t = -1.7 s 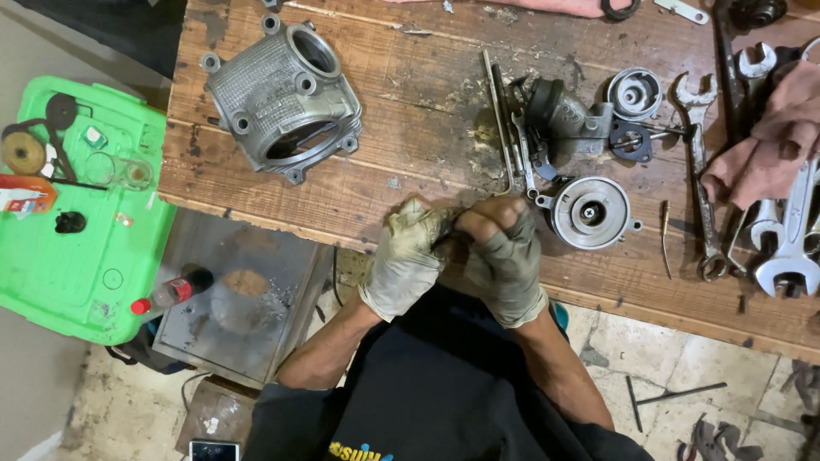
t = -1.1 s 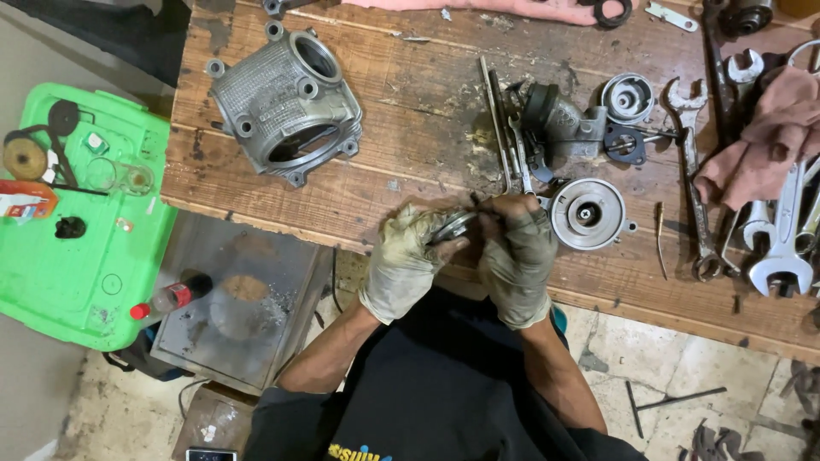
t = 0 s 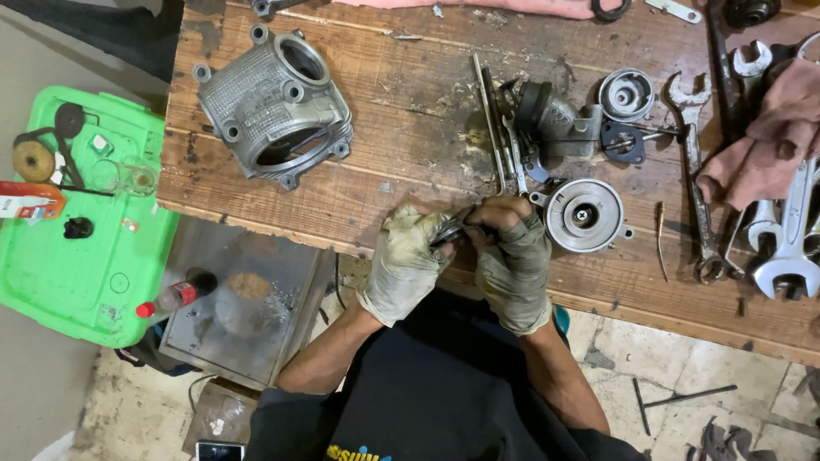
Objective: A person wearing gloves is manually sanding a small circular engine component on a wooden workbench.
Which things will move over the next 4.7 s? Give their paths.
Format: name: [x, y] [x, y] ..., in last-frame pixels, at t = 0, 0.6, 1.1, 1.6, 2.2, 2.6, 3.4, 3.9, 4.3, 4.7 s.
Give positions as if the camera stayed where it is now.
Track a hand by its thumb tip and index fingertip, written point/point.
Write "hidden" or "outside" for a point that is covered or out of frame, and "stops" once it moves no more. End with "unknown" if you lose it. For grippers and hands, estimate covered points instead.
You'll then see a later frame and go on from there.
small piece of dark sandpaper: [470, 222] [461, 232] [471, 221] [456, 236] [447, 244] [451, 247] [458, 244] [467, 235] [446, 245] [465, 233]
right hand: [468, 217]/[472, 218] [463, 220]/[463, 225] [474, 222]/[481, 222] [465, 235]/[451, 228] [456, 242]/[444, 232] [457, 252]/[454, 233] [473, 250]/[456, 231] [486, 243]/[468, 223] [447, 251]/[443, 227] [478, 242]/[462, 224]

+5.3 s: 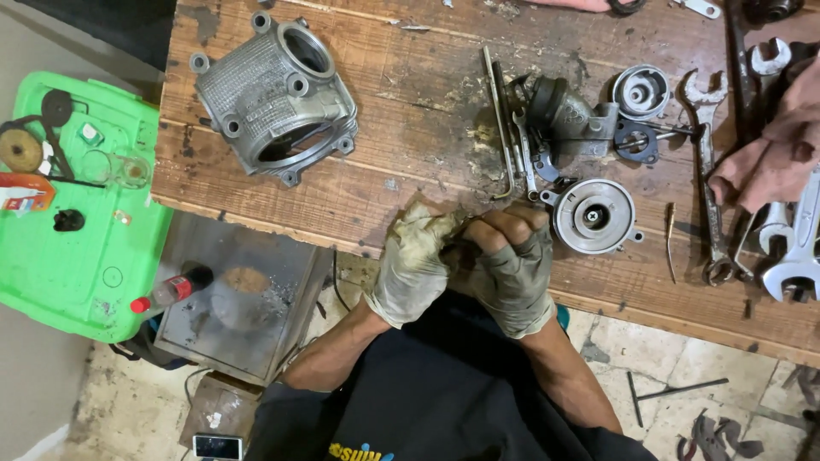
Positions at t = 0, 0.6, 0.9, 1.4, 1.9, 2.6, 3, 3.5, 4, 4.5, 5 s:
small round metal cap: [454, 232] [458, 233] [456, 233] [452, 234] [455, 232] [455, 232] [457, 231] [459, 229] [463, 218] stops
small piece of dark sandpaper: [465, 245] [510, 224] [471, 228] [464, 230] [487, 218] [463, 235] [462, 240] [480, 229] [472, 240] [477, 236] [469, 244]
left hand: [462, 248]/[467, 218] [461, 254]/[467, 222] [467, 247]/[475, 208] [467, 237]/[465, 218] [472, 241]/[475, 211] [475, 246]/[467, 220] [477, 237]/[469, 214] [474, 230]/[471, 208] [469, 229]/[476, 195] stops
right hand: [469, 267]/[462, 224] [503, 217]/[518, 222] [480, 231]/[476, 227] [488, 238]/[476, 231] [489, 213]/[499, 211] [476, 246]/[467, 226] [473, 259]/[463, 241] [490, 236]/[487, 229] [460, 265]/[456, 239] [464, 266]/[459, 233] [458, 275]/[450, 243]

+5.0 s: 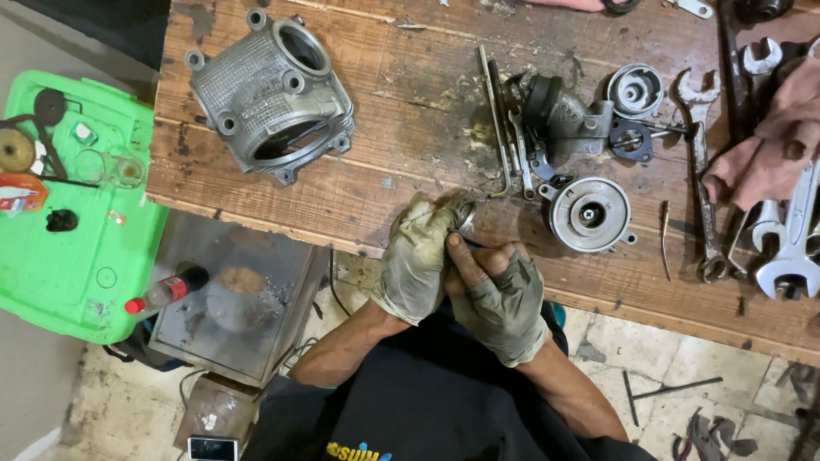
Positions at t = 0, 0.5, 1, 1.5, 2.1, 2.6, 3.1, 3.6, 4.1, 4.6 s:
small piece of dark sandpaper: [468, 242] [471, 232] [484, 221] [490, 230] [483, 229] [481, 234] [483, 226] [476, 230] [465, 240] [460, 242]
left hand: [470, 225]/[474, 191] [469, 224]/[472, 190] [470, 221]/[471, 189] [472, 222]/[470, 190] [474, 220]/[457, 186] [470, 220]/[455, 185] [474, 221]/[462, 186] [472, 216]/[460, 182] [473, 219]/[463, 183] [474, 222]/[466, 186]
right hand: [456, 273]/[448, 240] [463, 254]/[456, 227] [496, 226]/[489, 216] [478, 227]/[473, 219] [471, 227]/[473, 226] [470, 229]/[478, 242] [472, 215]/[479, 225] [486, 221]/[485, 220] [478, 240]/[470, 224] [493, 240]/[476, 224]

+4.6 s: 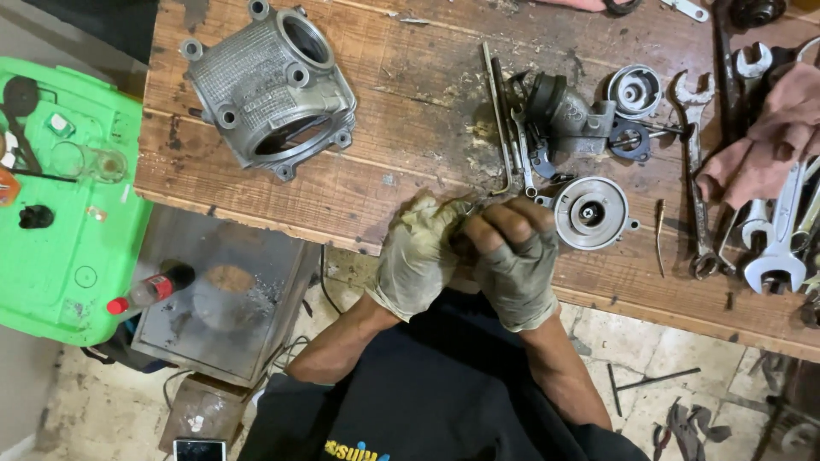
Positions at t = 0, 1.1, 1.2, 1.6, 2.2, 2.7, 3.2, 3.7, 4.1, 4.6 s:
small piece of dark sandpaper: [461, 239] [469, 236] [470, 235] [477, 234] [489, 232] [500, 230] [462, 240] [465, 240] [477, 239] [482, 227]
left hand: [475, 220]/[468, 184] [480, 228]/[476, 192] [481, 230]/[476, 194] [483, 232]/[481, 196] [484, 238]/[482, 200] [481, 237]/[481, 198] [457, 229]/[454, 220] [471, 237]/[466, 214] [460, 215]/[472, 216] [459, 226]/[457, 215]
right hand: [494, 238]/[477, 222] [474, 246]/[460, 231] [493, 239]/[478, 228] [479, 255]/[461, 244] [487, 244]/[463, 237] [502, 221]/[499, 222] [481, 269]/[460, 233] [481, 256]/[460, 226] [498, 237]/[509, 251] [502, 230]/[479, 213]

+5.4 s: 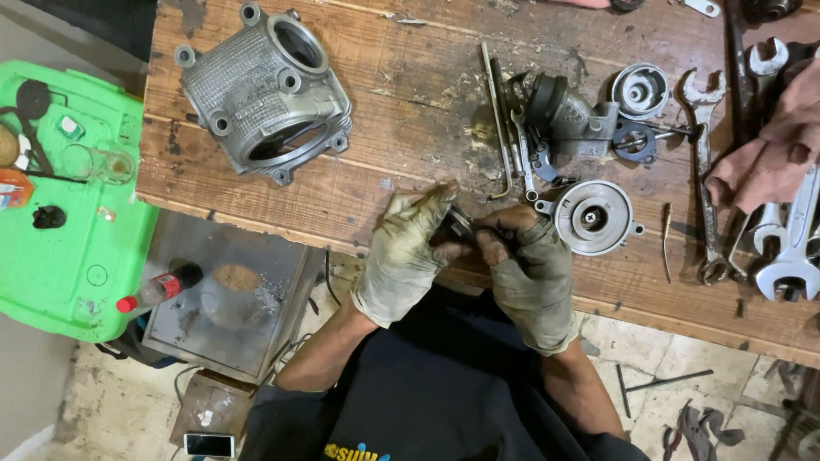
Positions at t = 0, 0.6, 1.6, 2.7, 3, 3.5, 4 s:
left hand: [472, 249]/[454, 188] [482, 238]/[470, 186] [480, 238]/[470, 184] [478, 247]/[472, 194] stops

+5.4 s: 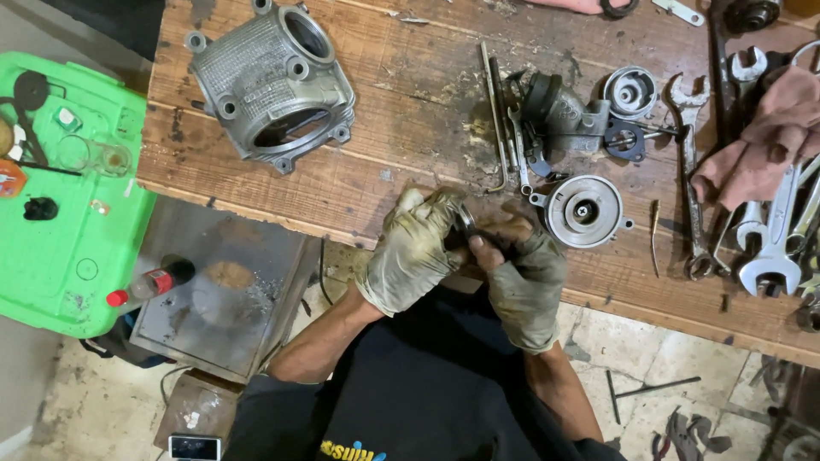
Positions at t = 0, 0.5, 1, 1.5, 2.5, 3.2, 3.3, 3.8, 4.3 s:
small piece of dark sandpaper: [489, 239] [486, 231] [479, 216] [490, 239] [488, 238] [487, 241] [479, 225] [476, 219] [484, 240]
left hand: [463, 245]/[466, 191] [462, 247]/[468, 191] [462, 247]/[469, 192] [456, 252]/[463, 197] [475, 256]/[472, 194] [470, 251]/[461, 193] [472, 254]/[461, 195] [475, 250]/[462, 190] [475, 246]/[459, 186]
right hand: [475, 231]/[480, 234] [469, 223]/[474, 223] [464, 209]/[470, 210] [464, 239]/[468, 235] [474, 235]/[481, 233] [470, 237]/[476, 235] [466, 218]/[471, 212] [465, 210]/[468, 209] [475, 234]/[475, 236]

